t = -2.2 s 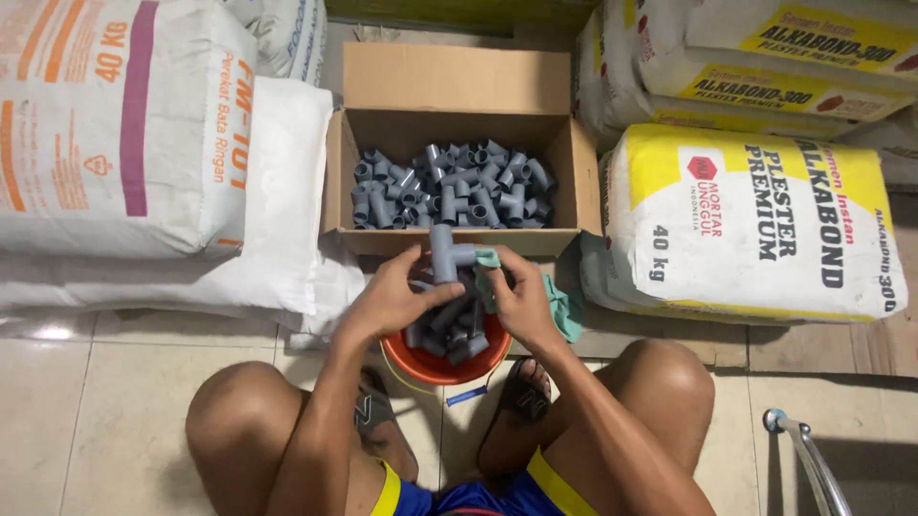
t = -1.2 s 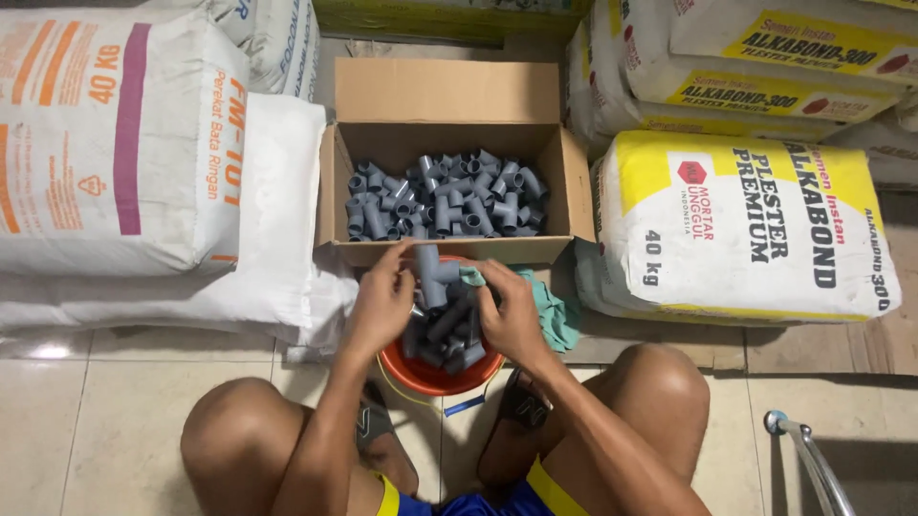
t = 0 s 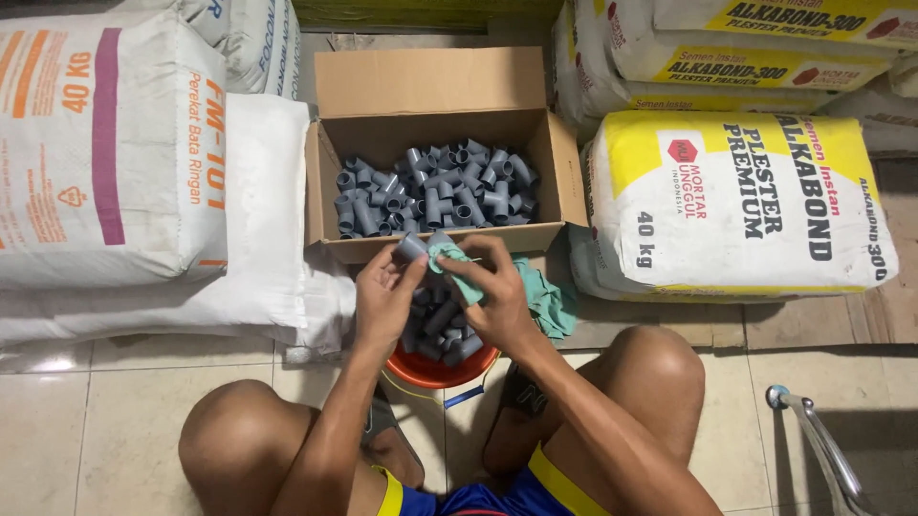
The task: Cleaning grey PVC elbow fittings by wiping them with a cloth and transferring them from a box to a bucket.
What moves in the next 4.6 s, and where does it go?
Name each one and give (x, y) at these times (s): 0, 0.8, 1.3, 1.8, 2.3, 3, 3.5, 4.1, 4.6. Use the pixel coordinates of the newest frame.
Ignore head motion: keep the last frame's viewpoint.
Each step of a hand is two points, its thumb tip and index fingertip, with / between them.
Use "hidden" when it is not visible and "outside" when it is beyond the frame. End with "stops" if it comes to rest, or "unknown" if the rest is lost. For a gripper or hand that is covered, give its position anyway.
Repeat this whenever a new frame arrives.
green cloth: (534, 294) (487, 279) (548, 299) (514, 287) (543, 298) (477, 261) (552, 246) (586, 241) (527, 282)
grey PVC tee fitting: (420, 252) (432, 274) (451, 268) (420, 249) (460, 282) (432, 267) (420, 257) (429, 288) (414, 276)
left hand: (429, 259)/(423, 245) (437, 291)/(431, 261) (451, 276)/(451, 257) (422, 260)/(413, 235) (459, 290)/(458, 260) (425, 267)/(421, 240) (420, 267)/(409, 245) (429, 316)/(433, 292) (410, 284)/(402, 265)
right hand: (449, 276)/(437, 259) (464, 278)/(454, 263) (467, 272)/(462, 252) (433, 299)/(427, 286) (476, 270)/(471, 248) (474, 248)/(477, 236) (589, 194)/(601, 177) (652, 195)/(657, 181) (481, 323)/(479, 320)

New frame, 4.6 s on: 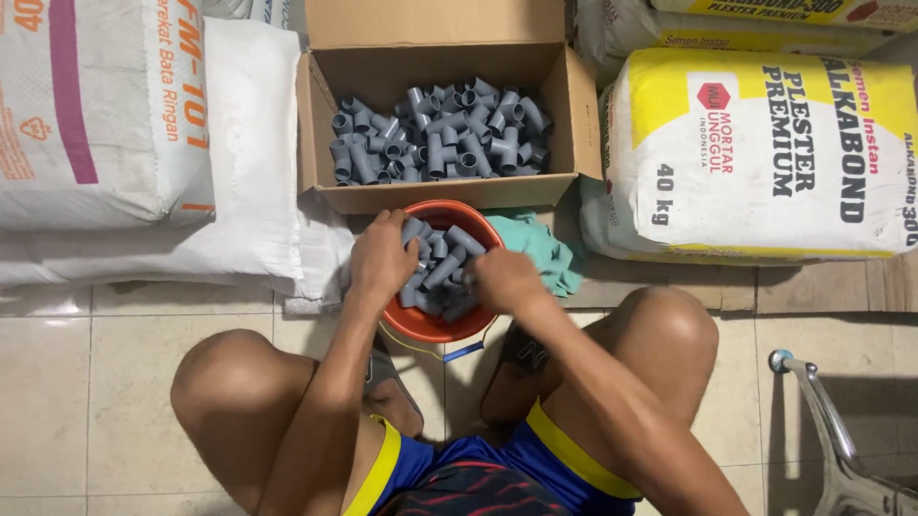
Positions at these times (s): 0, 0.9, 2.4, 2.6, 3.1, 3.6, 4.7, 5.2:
green cloth: (536, 249) (536, 249) (536, 249) (536, 249) (536, 249) (529, 230) (523, 223) (521, 221)
left hand: (412, 243)/(404, 223) (411, 248)/(405, 224) (426, 249)/(425, 233) (430, 253)/(427, 232) (425, 236)/(424, 220) (432, 232)/(437, 201) (434, 242)/(445, 228) (427, 239)/(440, 221)
right hand: (486, 287)/(485, 283) (478, 288)/(479, 287) (529, 221)/(522, 201) (530, 223)/(525, 204) (526, 227)/(518, 206) (522, 229)/(516, 208) (512, 228)/(506, 206) (510, 228)/(501, 208)

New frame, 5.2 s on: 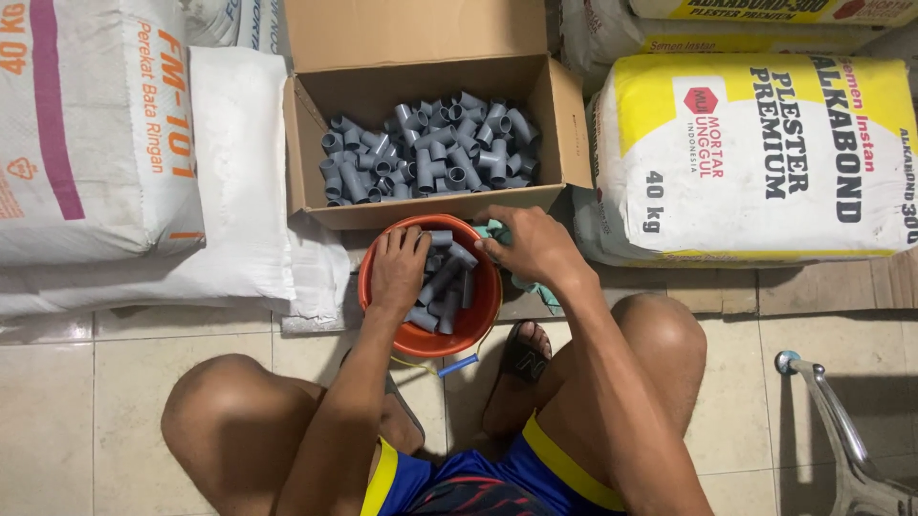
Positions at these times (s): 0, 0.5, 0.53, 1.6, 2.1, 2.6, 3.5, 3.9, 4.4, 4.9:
green cloth: (502, 238) (501, 236) (501, 233) (437, 262) (424, 263) (460, 265) (501, 283) (463, 267) (500, 279) (503, 300)
grey PVC tee fitting: hidden (378, 175) (383, 172) (405, 248) (406, 270) (394, 258) (417, 271) (421, 277) (407, 268) (412, 263)
left hand: (415, 254)/(426, 237) (391, 172)/(382, 161) (397, 173)/(387, 162) (427, 303)/(399, 222) (429, 303)/(403, 226) (423, 303)/(400, 221) (442, 300)/(402, 229) (447, 317)/(417, 237) (441, 306)/(399, 227) (430, 303)/(405, 229)
right hand: (491, 245)/(483, 225) (503, 239)/(497, 218) (503, 239)/(497, 219) (439, 269)/(417, 258) (438, 257)/(419, 243) (429, 291)/(407, 278) (439, 266)/(417, 246) (452, 260)/(431, 236) (437, 276)/(427, 240) (431, 277)/(413, 256)

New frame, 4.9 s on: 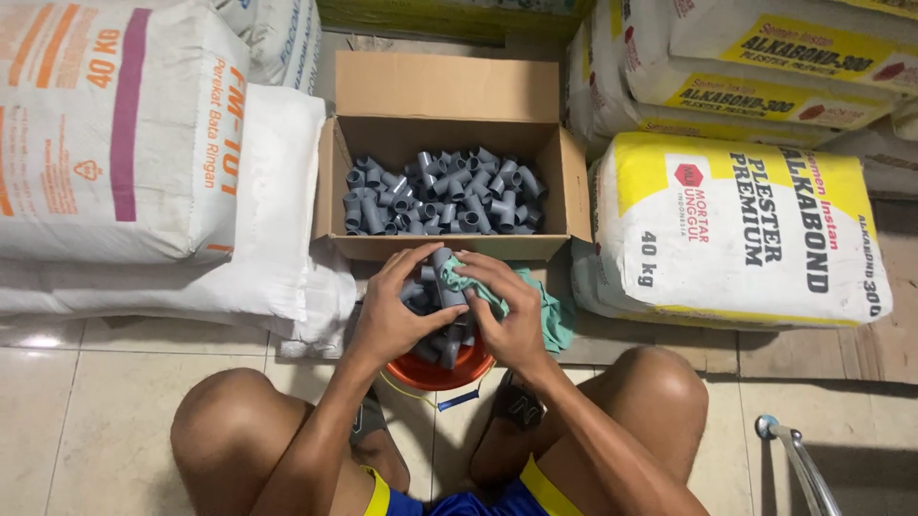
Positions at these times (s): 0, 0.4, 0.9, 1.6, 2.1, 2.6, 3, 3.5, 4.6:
green cloth: (542, 305) (529, 290) (534, 295) (493, 278) (536, 299) (542, 305) (539, 308) (547, 312) (544, 304)
grey PVC tee fitting: (448, 278) (431, 267) (442, 285) (446, 274) (445, 298) (447, 285) (437, 285) (446, 279) (447, 275)
left hand: (461, 315)/(444, 247) (454, 293)/(428, 247) (458, 317)/(442, 251) (461, 307)/(441, 238) (452, 332)/(449, 261) (454, 313)/(451, 250) (452, 291)/(450, 258) (442, 299)/(438, 269) (455, 302)/(441, 282)
right hand: (467, 289)/(454, 270) (461, 296)/(444, 268) (472, 291)/(438, 265) (491, 273)/(491, 252) (465, 293)/(450, 284) (466, 275)/(461, 261) (457, 277)/(454, 262) (462, 273)/(461, 262) (463, 277)/(461, 268)

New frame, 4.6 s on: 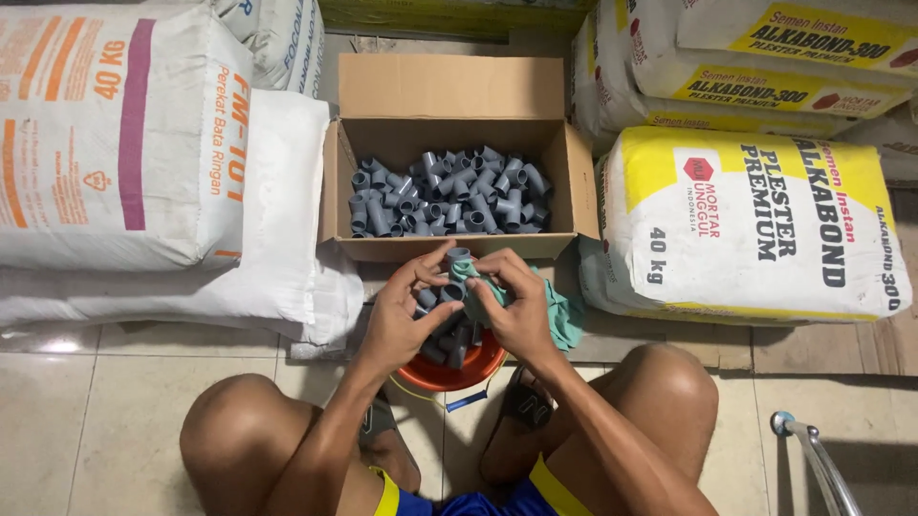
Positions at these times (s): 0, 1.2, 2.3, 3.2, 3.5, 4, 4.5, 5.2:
grey PVC tee fitting: (455, 278) (451, 282) (458, 301) (466, 299) (459, 293) (450, 282) stops
left hand: (463, 305)/(448, 286) (466, 307)/(449, 253) (469, 326)/(458, 276) (468, 328)/(476, 288) (462, 319)/(469, 277) (465, 312)/(435, 274) (473, 310)/(441, 247) (468, 316)/(448, 241)

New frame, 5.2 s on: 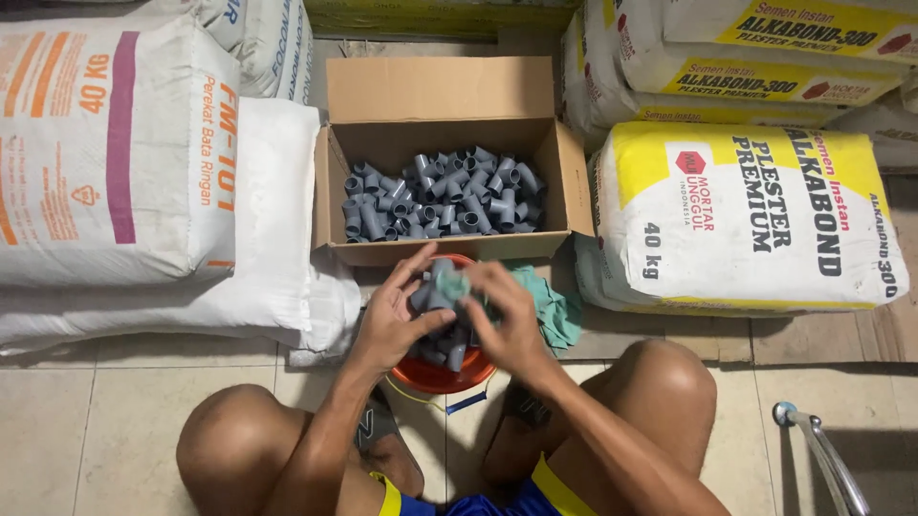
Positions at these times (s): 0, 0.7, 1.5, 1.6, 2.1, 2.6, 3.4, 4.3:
green cloth: (545, 304) (543, 307) (537, 306) (540, 309) (548, 312) (535, 303) (536, 303) (489, 308)
grey PVC tee fitting: (440, 285) (442, 284) (429, 275) (439, 287) (451, 295) (427, 274) (433, 275) (457, 322)
left hand: (459, 321)/(438, 247) (458, 321)/(434, 255) (445, 309)/(421, 245) (454, 322)/(435, 255) (466, 326)/(449, 260) (440, 309)/(418, 247) (457, 301)/(418, 255) (456, 358)/(447, 291)
right hand: (461, 296)/(450, 283) (466, 302)/(454, 291) (457, 304)/(447, 292) (464, 297)/(452, 284) (468, 280)/(456, 266) (452, 304)/(442, 292) (461, 296)/(452, 284) (478, 302)/(469, 288)

